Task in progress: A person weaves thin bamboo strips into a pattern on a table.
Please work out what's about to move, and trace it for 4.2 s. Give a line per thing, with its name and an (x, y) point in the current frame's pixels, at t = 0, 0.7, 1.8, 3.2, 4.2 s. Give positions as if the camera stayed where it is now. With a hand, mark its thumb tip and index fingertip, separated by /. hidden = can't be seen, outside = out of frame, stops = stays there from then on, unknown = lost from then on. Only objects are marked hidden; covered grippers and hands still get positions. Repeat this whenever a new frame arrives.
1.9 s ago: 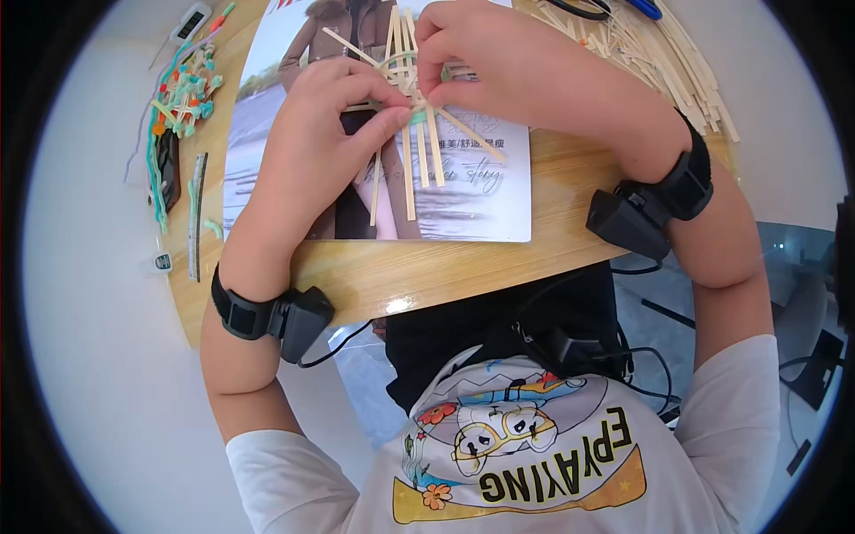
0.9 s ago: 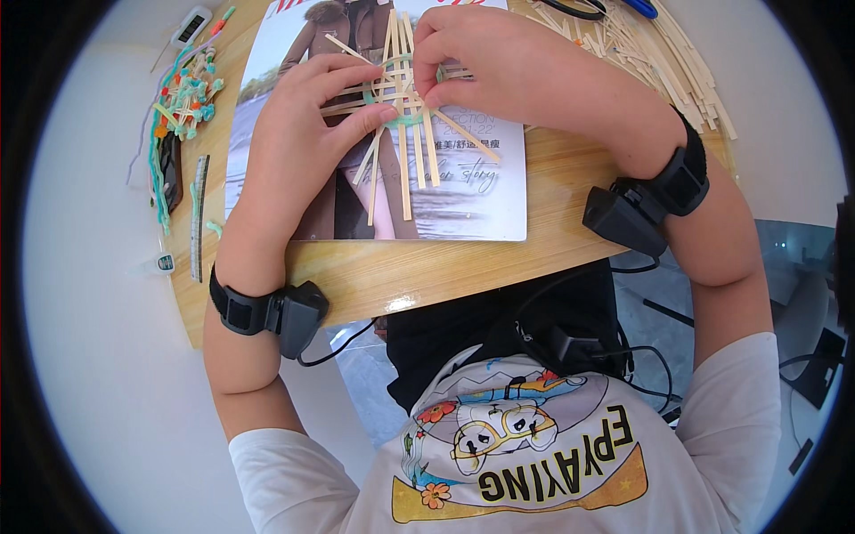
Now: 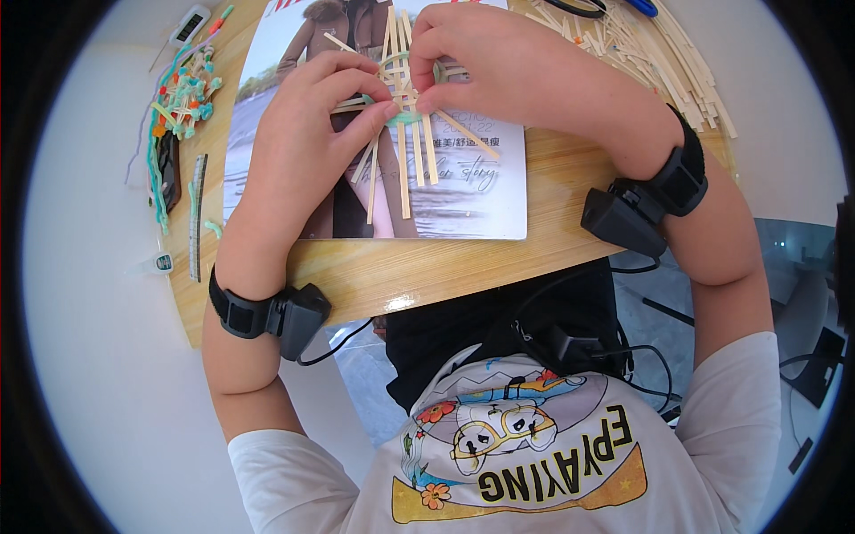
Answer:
left hand: (388, 112)/(374, 96) (389, 111)/(375, 99) (347, 96)/(358, 75) (395, 111)/(388, 97) (395, 110)/(386, 100)
right hand: (423, 101)/(431, 83) (412, 103)/(416, 94) (423, 76)/(427, 67) (433, 96)/(442, 92) (424, 94)/(426, 82)

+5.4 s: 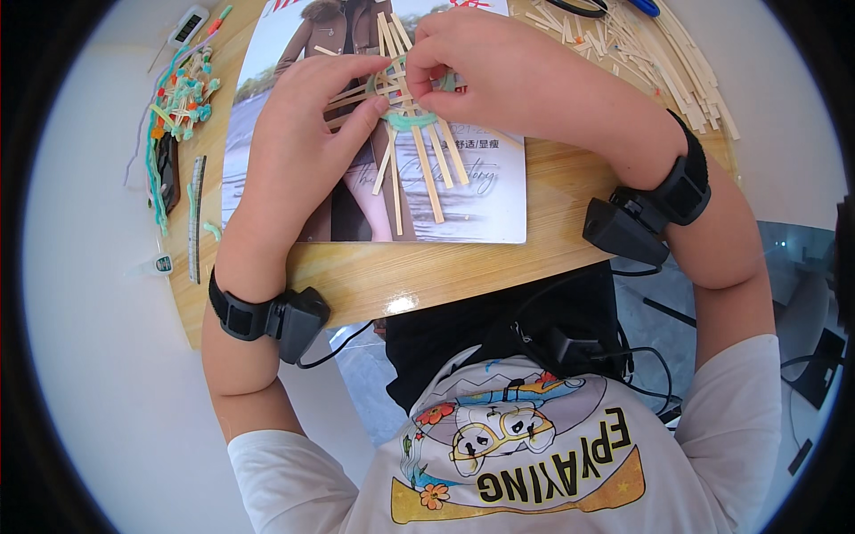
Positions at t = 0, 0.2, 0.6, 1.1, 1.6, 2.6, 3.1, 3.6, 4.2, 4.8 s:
left hand: (380, 103)/(381, 64) (383, 104)/(382, 65) (382, 104)/(383, 65) (370, 95)/(377, 61) (364, 95)/(372, 62) (393, 101)/(401, 58) (395, 104)/(399, 47) (343, 82)/(349, 46) (376, 114)/(372, 98) (382, 119)/(380, 103)

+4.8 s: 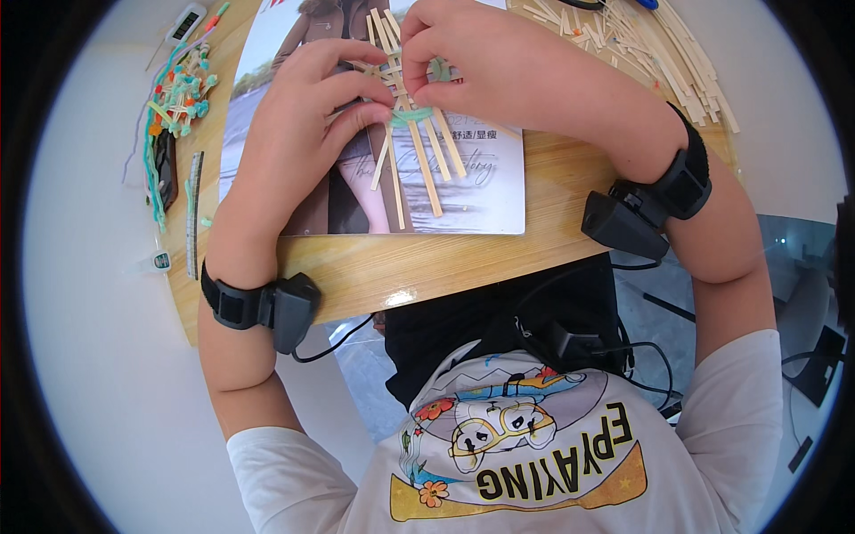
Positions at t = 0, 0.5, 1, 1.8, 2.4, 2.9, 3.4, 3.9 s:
right hand: (414, 90)/(420, 81) (412, 89)/(419, 81) (414, 88)/(421, 79) (437, 101)/(440, 95) (436, 97)/(439, 91) (430, 89)/(436, 83) stops

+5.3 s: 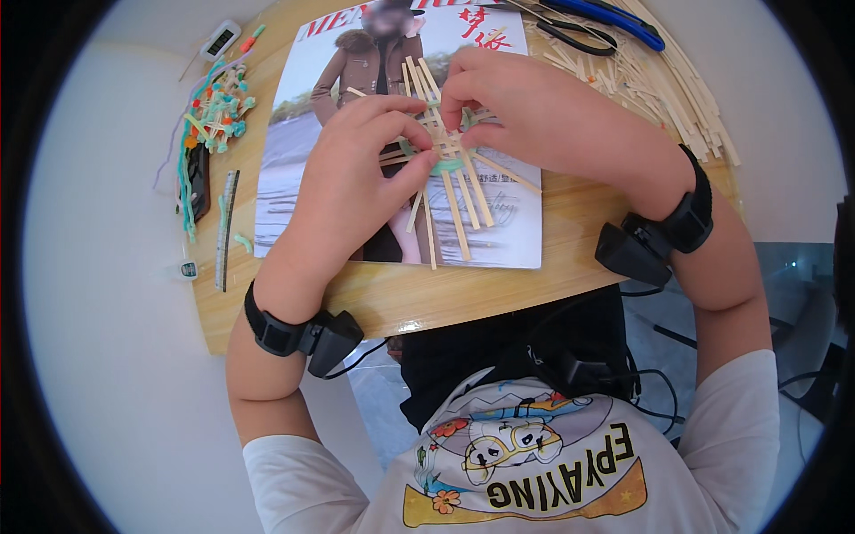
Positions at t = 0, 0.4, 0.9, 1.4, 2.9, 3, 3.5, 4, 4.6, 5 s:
left hand: (425, 158)/(414, 147) (425, 160)/(414, 149) (424, 160)/(414, 150) (423, 159)/(413, 150) (420, 159)/(411, 145) (420, 158)/(411, 145) (422, 157)/(412, 137) (421, 155)/(410, 117) stops
right hand: (467, 141)/(459, 124) (465, 133)/(469, 126) (469, 126)/(470, 121) (466, 134)/(471, 130) (468, 132)/(474, 124) (467, 134)/(474, 125) (470, 140)/(479, 136) (462, 140)/(469, 132) stops

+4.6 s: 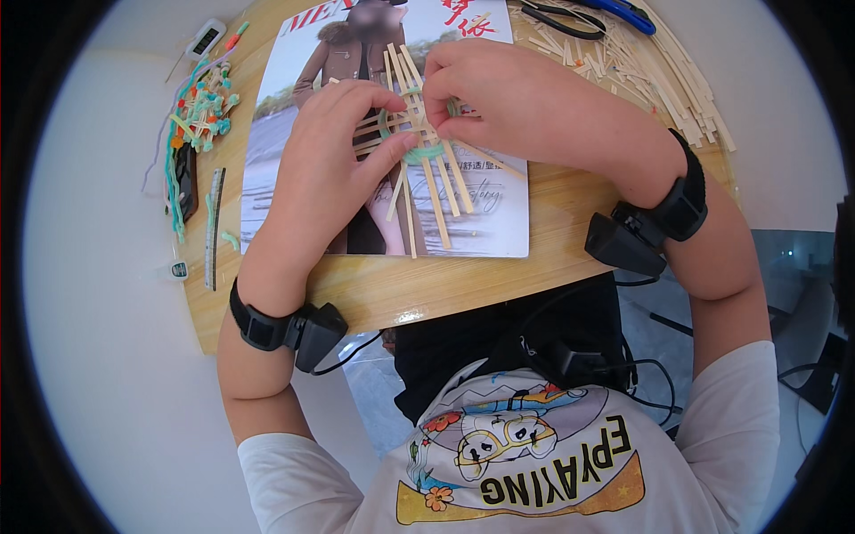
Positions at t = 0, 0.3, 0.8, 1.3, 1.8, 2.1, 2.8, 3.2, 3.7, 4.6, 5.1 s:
left hand: (405, 143)/(392, 107) (399, 138)/(389, 109) (394, 143)/(387, 128) (395, 133)/(384, 122) (396, 138)/(387, 124) (392, 135)/(391, 119) (394, 134)/(392, 94) (396, 135)/(393, 93) (396, 134)/(394, 93) (397, 144)/(398, 130) (396, 144)/(390, 129)

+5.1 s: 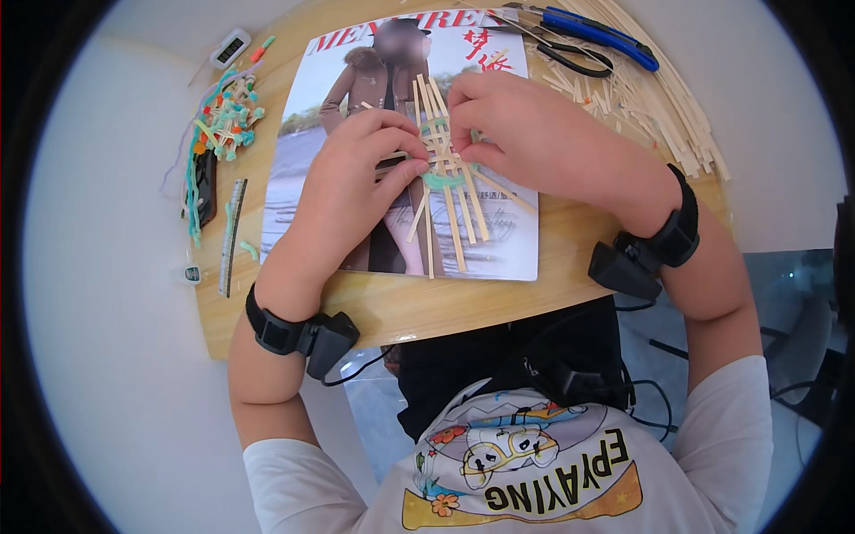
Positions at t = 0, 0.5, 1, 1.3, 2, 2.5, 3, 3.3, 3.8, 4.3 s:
thin bamboo strip: hidden hidden hidden hidden (411, 127) (340, 67) (325, 58) (317, 63) hidden hidden
left hand: (417, 169)/(413, 155) (418, 168)/(419, 155) (418, 168)/(417, 154) (415, 166)/(419, 152) (383, 99)/(389, 86) (321, 50)/(340, 47) (301, 65)/(321, 65) (311, 66)/(328, 67) (407, 142)/(407, 122) (414, 167)/(419, 154)
right hand: (470, 151)/(472, 145) (469, 155)/(471, 149) (469, 156)/(471, 150) (465, 154)/(468, 147) (444, 60)/(424, 60) (465, 18)/(445, 34) (439, 81)/(430, 88) (466, 51)/(462, 64) (490, 39)/(474, 42) (457, 142)/(459, 133)

